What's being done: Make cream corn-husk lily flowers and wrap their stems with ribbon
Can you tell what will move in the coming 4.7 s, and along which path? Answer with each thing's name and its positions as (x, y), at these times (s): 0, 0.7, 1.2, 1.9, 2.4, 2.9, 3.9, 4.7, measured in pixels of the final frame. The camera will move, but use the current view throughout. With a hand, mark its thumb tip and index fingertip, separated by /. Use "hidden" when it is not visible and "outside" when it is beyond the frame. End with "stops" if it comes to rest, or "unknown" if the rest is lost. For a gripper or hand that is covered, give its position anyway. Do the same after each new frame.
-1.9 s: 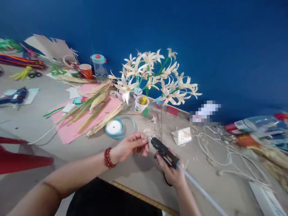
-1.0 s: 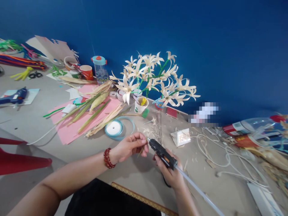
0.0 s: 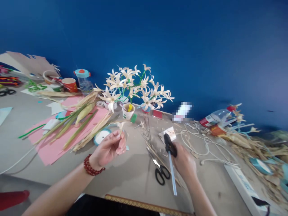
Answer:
cream corn-husk lily on a wire stem: (121, 126) (115, 126) (130, 135) (141, 141) (137, 137) (137, 137) (142, 141) (143, 141)
light blue ribbon trailing from its spool: (125, 133) (120, 149) (131, 167) (158, 171) (155, 165) (152, 162) (142, 148) (140, 141)
left hand: (123, 136)/(123, 138) (113, 134)/(113, 137) (129, 144)/(128, 147) (142, 150)/(140, 153) (140, 147)/(141, 150) (139, 147)/(138, 150) (140, 149)/(139, 151) (141, 149)/(139, 151)
right hand: (171, 151)/(171, 145) (124, 151)/(124, 147) (141, 163)/(140, 164) (165, 162)/(165, 161) (148, 173)/(143, 172) (148, 169)/(143, 166) (146, 149)/(146, 148) (145, 147)/(146, 148)

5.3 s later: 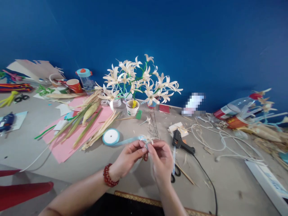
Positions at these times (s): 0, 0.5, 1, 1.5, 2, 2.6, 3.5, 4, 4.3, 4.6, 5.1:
cream corn-husk lily on a wire stem: (149, 140) (149, 140) (149, 142) (149, 142) (150, 143) (150, 143) (150, 144) (153, 144) stops

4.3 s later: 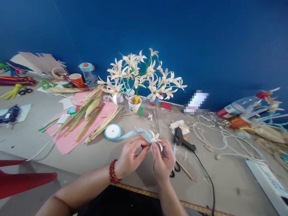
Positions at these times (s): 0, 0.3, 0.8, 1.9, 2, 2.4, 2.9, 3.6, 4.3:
light blue ribbon trailing from its spool: (146, 133) (147, 133) (148, 136) (147, 133) (148, 133) (149, 141) (150, 143) (150, 141) (148, 141)
left hand: (148, 147)/(150, 149) (148, 147)/(149, 150) (147, 148)/(150, 142) (147, 148)/(152, 146) (147, 148)/(152, 146) (147, 143)/(147, 144) (149, 145)/(147, 144) (148, 142)/(146, 142) (146, 141)/(145, 142)
right hand: (155, 144)/(154, 145) (152, 144)/(153, 145) (153, 143)/(153, 146) (153, 144)/(153, 146) (153, 144)/(153, 147) (151, 145)/(151, 146) (152, 145)/(153, 143) (151, 144)/(152, 142) (149, 145)/(153, 144)

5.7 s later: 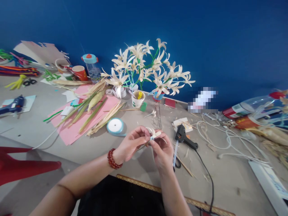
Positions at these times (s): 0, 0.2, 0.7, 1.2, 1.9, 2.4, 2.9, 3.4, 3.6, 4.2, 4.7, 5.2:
left hand: (150, 137)/(149, 136) (150, 138)/(150, 138) (153, 142)/(152, 139) (151, 140)/(150, 137) (152, 139)/(152, 138) (151, 138)/(150, 137) (152, 141)/(150, 138) (151, 138)/(150, 136) (150, 138)/(150, 136) stops

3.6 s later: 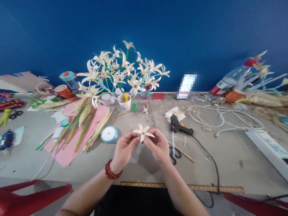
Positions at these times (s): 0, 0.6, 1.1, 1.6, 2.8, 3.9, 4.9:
black hot glue gun: (178, 126) (178, 126) (178, 126) (178, 126) (178, 126) (177, 126) (186, 137)
cream corn-husk lily on a wire stem: (143, 133) (142, 133) (139, 133) (139, 132) (138, 127) (134, 128) (136, 125)
light blue ribbon trailing from its spool: (141, 141) (141, 141) (139, 143) (139, 141) (138, 138) (137, 144) (137, 137)
left hand: (140, 138)/(140, 136) (138, 138)/(141, 138) (137, 137)/(138, 138) (138, 137)/(138, 136) (138, 136)/(136, 132) (134, 138)/(135, 135) (135, 135)/(136, 131)
right hand: (144, 137)/(147, 137) (143, 138)/(147, 136) (141, 137)/(145, 137) (142, 137)/(144, 140) (140, 145)/(136, 140) (181, 130)/(178, 123) (179, 141)/(175, 148)

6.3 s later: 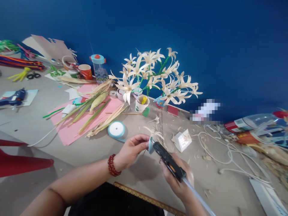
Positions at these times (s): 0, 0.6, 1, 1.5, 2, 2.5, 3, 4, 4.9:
black hot glue gun: (170, 162) (169, 164) (173, 169) (207, 176) (188, 155) (194, 159) stops
cream corn-husk lily on a wire stem: (152, 133) (152, 134) (152, 135) (150, 135) (151, 137) (152, 138) (152, 139) stops
light blue ribbon trailing from its spool: (151, 146) (150, 147) (152, 146) (151, 146) (153, 150) (152, 149) (151, 152) stops
left hand: (150, 144)/(150, 139) (150, 144)/(149, 140) (151, 145)/(150, 139) (149, 145)/(148, 140) (149, 147)/(148, 142) (150, 148)/(148, 143) (149, 149)/(149, 145) stops
right hand: (162, 162)/(163, 164) (164, 165)/(163, 167) (167, 168)/(165, 168) (193, 165)/(197, 163) (192, 162)/(189, 152) (166, 151)/(160, 150) (157, 148)/(158, 146) stops

